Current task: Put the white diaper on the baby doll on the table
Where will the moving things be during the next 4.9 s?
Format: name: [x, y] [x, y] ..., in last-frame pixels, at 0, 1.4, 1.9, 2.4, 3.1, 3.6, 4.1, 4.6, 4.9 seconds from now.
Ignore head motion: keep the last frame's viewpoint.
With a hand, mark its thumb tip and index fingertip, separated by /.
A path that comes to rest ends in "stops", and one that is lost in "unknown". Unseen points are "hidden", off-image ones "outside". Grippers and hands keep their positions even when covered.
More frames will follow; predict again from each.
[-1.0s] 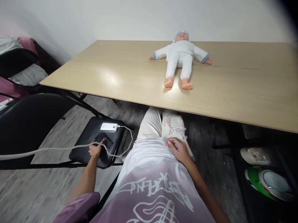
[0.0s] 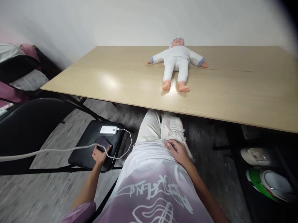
white diaper: [173, 131] [173, 131] [173, 131] [173, 131] [188, 157] [180, 121] [174, 115] [172, 110] [171, 112]
right hand: [169, 144]/[166, 144] [168, 144]/[165, 144] [172, 145]/[169, 145] [189, 141]/[188, 142] [194, 144]/[190, 135] [186, 118]/[185, 117] [196, 106]/[200, 99] [189, 96]/[189, 101] [197, 92]/[197, 96]

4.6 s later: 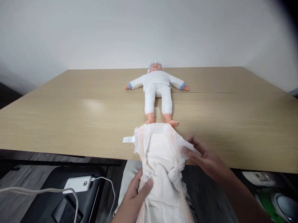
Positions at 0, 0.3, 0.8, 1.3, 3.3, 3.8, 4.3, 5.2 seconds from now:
white diaper: [162, 172] [162, 174] [164, 182] [164, 157] [157, 107] stops
baby doll in white outfit: [157, 85] [157, 85] [157, 85] [157, 85] [161, 73] [156, 79] [157, 84] [158, 100]
left hand: [152, 177]/[153, 165] [152, 179]/[151, 166] [157, 180]/[158, 164] [140, 139]/[146, 133] [170, 68]/[170, 62] [169, 78]/[172, 70] [152, 105]/[160, 95] [149, 114]/[151, 108]
right hand: [182, 146]/[183, 147] [191, 138]/[190, 137] [181, 159]/[173, 152] [150, 159]/[148, 137] [150, 94]/[150, 89] [162, 95]/[160, 96] unknown

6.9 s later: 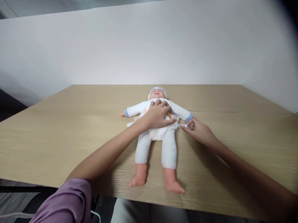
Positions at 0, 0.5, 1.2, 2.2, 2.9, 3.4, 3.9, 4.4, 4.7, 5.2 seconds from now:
left hand: [177, 120]/[172, 114] [173, 122]/[171, 111] [135, 120]/[134, 119] [146, 105]/[144, 114] [152, 144]/[152, 151] [157, 138]/[147, 136] [153, 137]/[151, 137] [152, 134]/[143, 128] [152, 135]/[149, 134] [149, 130]/[148, 132]
right hand: [181, 127]/[187, 127] [169, 113]/[174, 119] [154, 116]/[153, 117] [147, 111]/[154, 118] [161, 151]/[161, 150] [161, 142]/[163, 142] [162, 146]/[161, 140] [165, 136]/[171, 132] [163, 138]/[166, 138] [168, 137]/[168, 137]

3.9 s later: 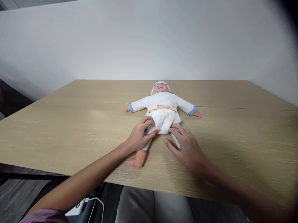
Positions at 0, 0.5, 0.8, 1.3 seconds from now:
left hand: [159, 130]/[157, 130] [157, 127]/[148, 122] [158, 128]/[155, 128] [155, 123]/[153, 125]
right hand: [167, 139]/[166, 133] [170, 130]/[177, 126] [169, 132]/[171, 132] [174, 130]/[173, 131]

